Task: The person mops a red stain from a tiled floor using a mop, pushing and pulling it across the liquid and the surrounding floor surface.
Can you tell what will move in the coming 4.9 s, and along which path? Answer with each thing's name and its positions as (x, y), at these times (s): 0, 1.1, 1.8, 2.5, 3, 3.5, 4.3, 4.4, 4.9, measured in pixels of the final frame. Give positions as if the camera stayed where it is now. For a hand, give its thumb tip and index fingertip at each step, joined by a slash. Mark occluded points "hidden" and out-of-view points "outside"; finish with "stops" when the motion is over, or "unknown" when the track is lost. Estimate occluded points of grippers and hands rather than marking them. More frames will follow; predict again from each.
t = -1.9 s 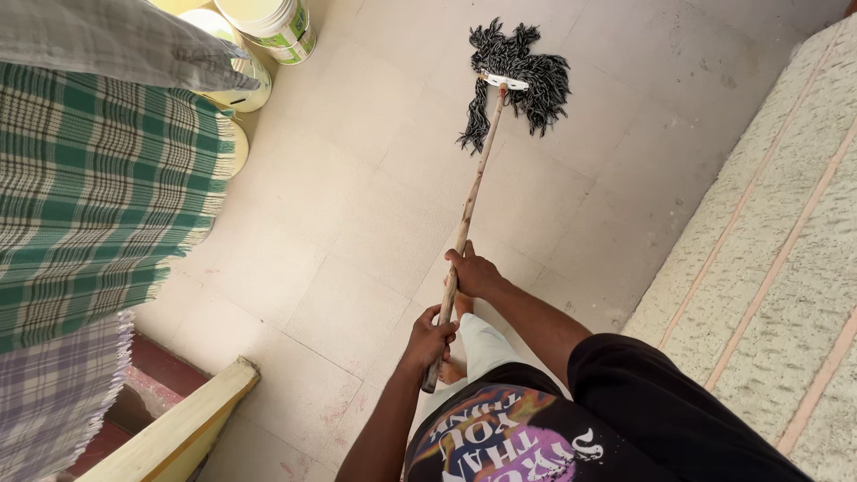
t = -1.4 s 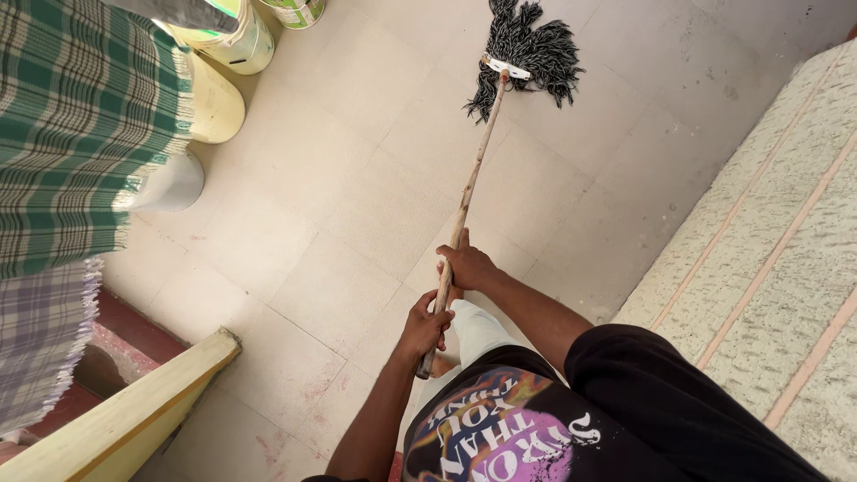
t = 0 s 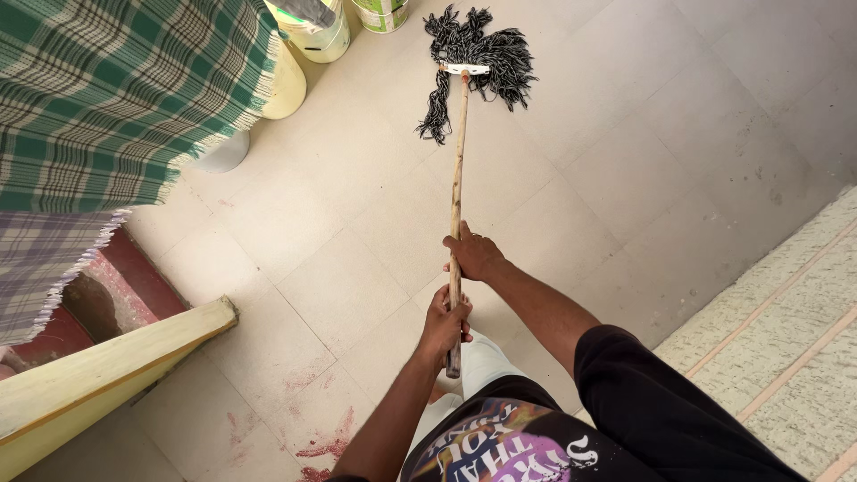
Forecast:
string mop with wooden handle: (465, 82) (457, 235) (496, 58) (508, 196) (530, 79) outside (538, 80) (542, 68) outside
left hand: (468, 306)/(457, 287) outside (557, 282)/(536, 296) (516, 466)/outside (527, 316)/(502, 343) (583, 195)/(558, 216) (591, 316)/(539, 332) (595, 301)/(542, 319) (664, 103)/(623, 136)
right hand: (444, 269)/(448, 244) (408, 398)/(424, 374) (481, 241)/(493, 219) (445, 408)/(462, 386) (458, 291)/(484, 278) (498, 184)/(525, 175) (486, 272)/(514, 261) (490, 263)/(518, 251) (555, 113)/(571, 99)

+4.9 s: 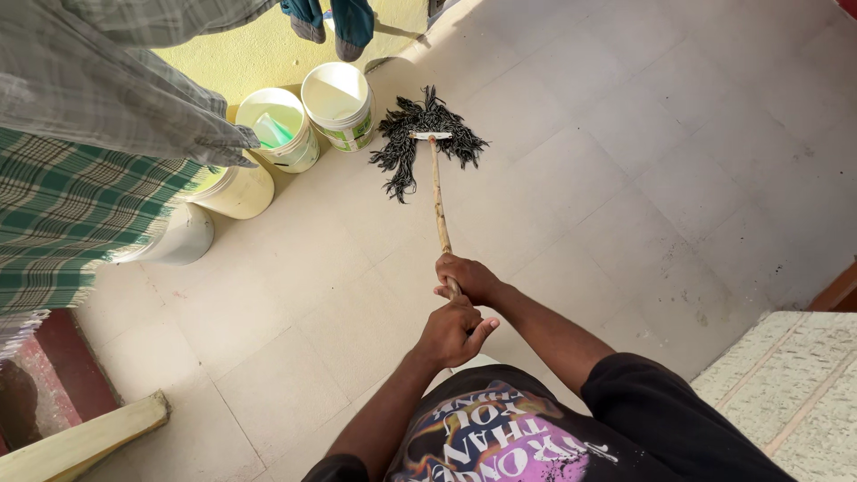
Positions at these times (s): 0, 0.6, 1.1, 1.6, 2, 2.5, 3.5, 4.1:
string mop with wooden handle: (433, 145) (450, 156) (459, 258) (474, 151) (475, 49) (489, 100) (516, 107) (511, 16)
left hand: (496, 321)/(470, 340) (519, 348)/(487, 365) outside (535, 334)/(509, 360) (536, 189)/(520, 212) (529, 279)/(502, 303) (548, 317)/(524, 331) (558, 179)/(539, 193)
right hand: (435, 294)/(450, 282) (450, 305)/(459, 293) (426, 432)/(451, 418) (462, 323)/(486, 315) (481, 194)/(492, 189) (463, 276)/(483, 261) (484, 298)/(503, 284) (504, 172)/(514, 166)

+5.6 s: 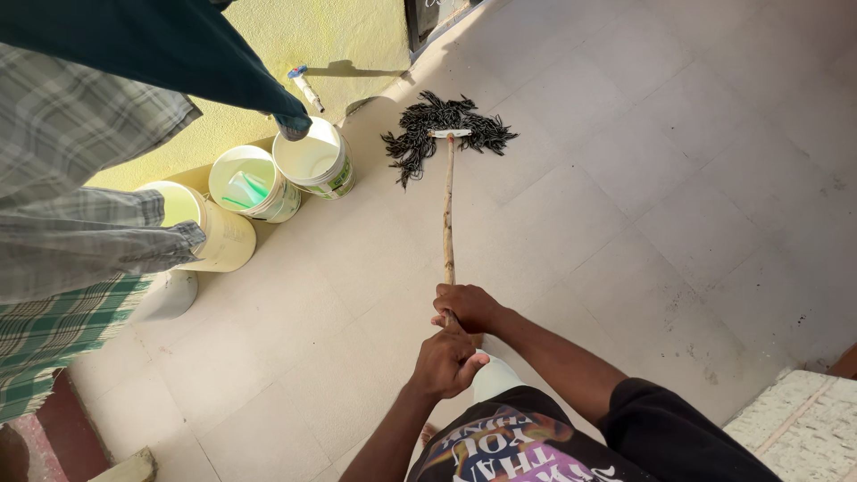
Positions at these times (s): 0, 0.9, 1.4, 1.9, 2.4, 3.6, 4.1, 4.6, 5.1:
string mop with wooden handle: (451, 142) (449, 169) (437, 183) (479, 52) (475, 106) (524, 109) (550, 87) (472, 199) (501, 190)
left hand: (490, 355)/(462, 369) (428, 400)/(386, 400) (411, 406)/(404, 403) (480, 226)/(471, 223) (439, 312)/(448, 301) (420, 279)/(425, 277) (445, 236)/(454, 241) (287, 333)/(297, 350) (307, 307)/(323, 329)
right hand: (432, 323)/(454, 315) (377, 342)/(403, 331) (381, 358)/(393, 358) (445, 202)/(449, 203) (397, 267)/(429, 266) (400, 247)/(423, 254) (427, 210)/(454, 220) (315, 292)/(336, 304) (334, 268)/(354, 284)

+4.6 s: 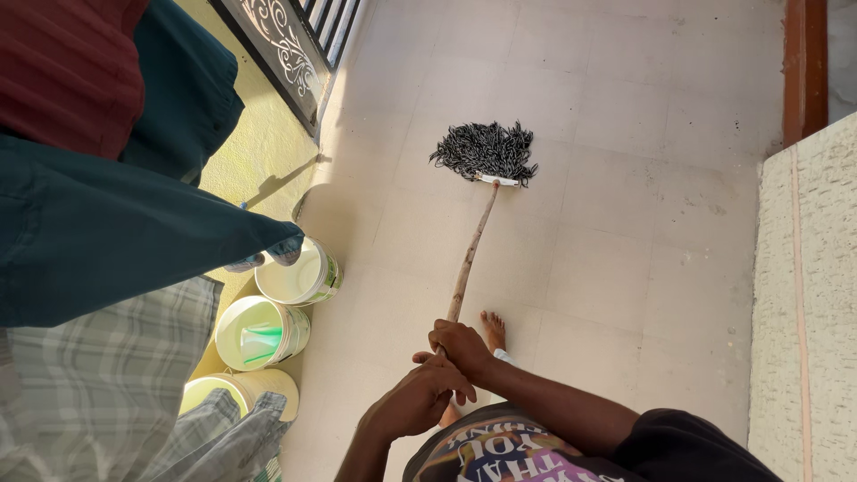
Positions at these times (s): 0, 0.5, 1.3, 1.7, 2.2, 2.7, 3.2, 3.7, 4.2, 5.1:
string mop with wooden handle: (495, 189) (510, 168) (550, 84) (520, 182) (556, 176) (646, 75) (640, 102) (591, 181) (673, 120) (703, 110)
left hand: (445, 398)/(467, 403) (442, 365)/(471, 371) (496, 259)/(513, 269) (387, 361)/(407, 377) (411, 332)/(438, 341) (557, 226)/(586, 234) (535, 255)/(548, 272) (455, 315)/(477, 331) (530, 250)/(547, 264) (564, 241)/(582, 262)
right hand: (421, 359)/(446, 354) (423, 327)/(448, 328) (484, 234)/(497, 232) (388, 320)/(412, 321) (405, 291)/(430, 301) (550, 205)/(562, 206) (522, 234)/(535, 238) (446, 270)/(466, 283) (526, 234)/(535, 240) (555, 223)/(570, 227)

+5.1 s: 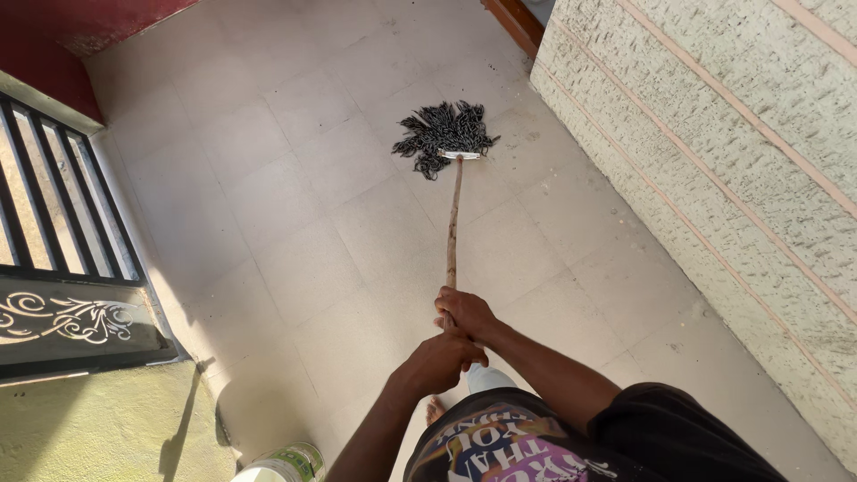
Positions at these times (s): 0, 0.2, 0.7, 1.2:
string mop with wooden handle: (459, 163) (466, 218) (491, 193) (508, 82)
left hand: (453, 364)/(481, 367) (439, 409)/(471, 423) (448, 391)/(486, 402) (502, 269)/(530, 271)
right hand: (436, 323)/(450, 317) (414, 359)/(438, 358) (428, 344)/(447, 343) (495, 240)/(499, 238)

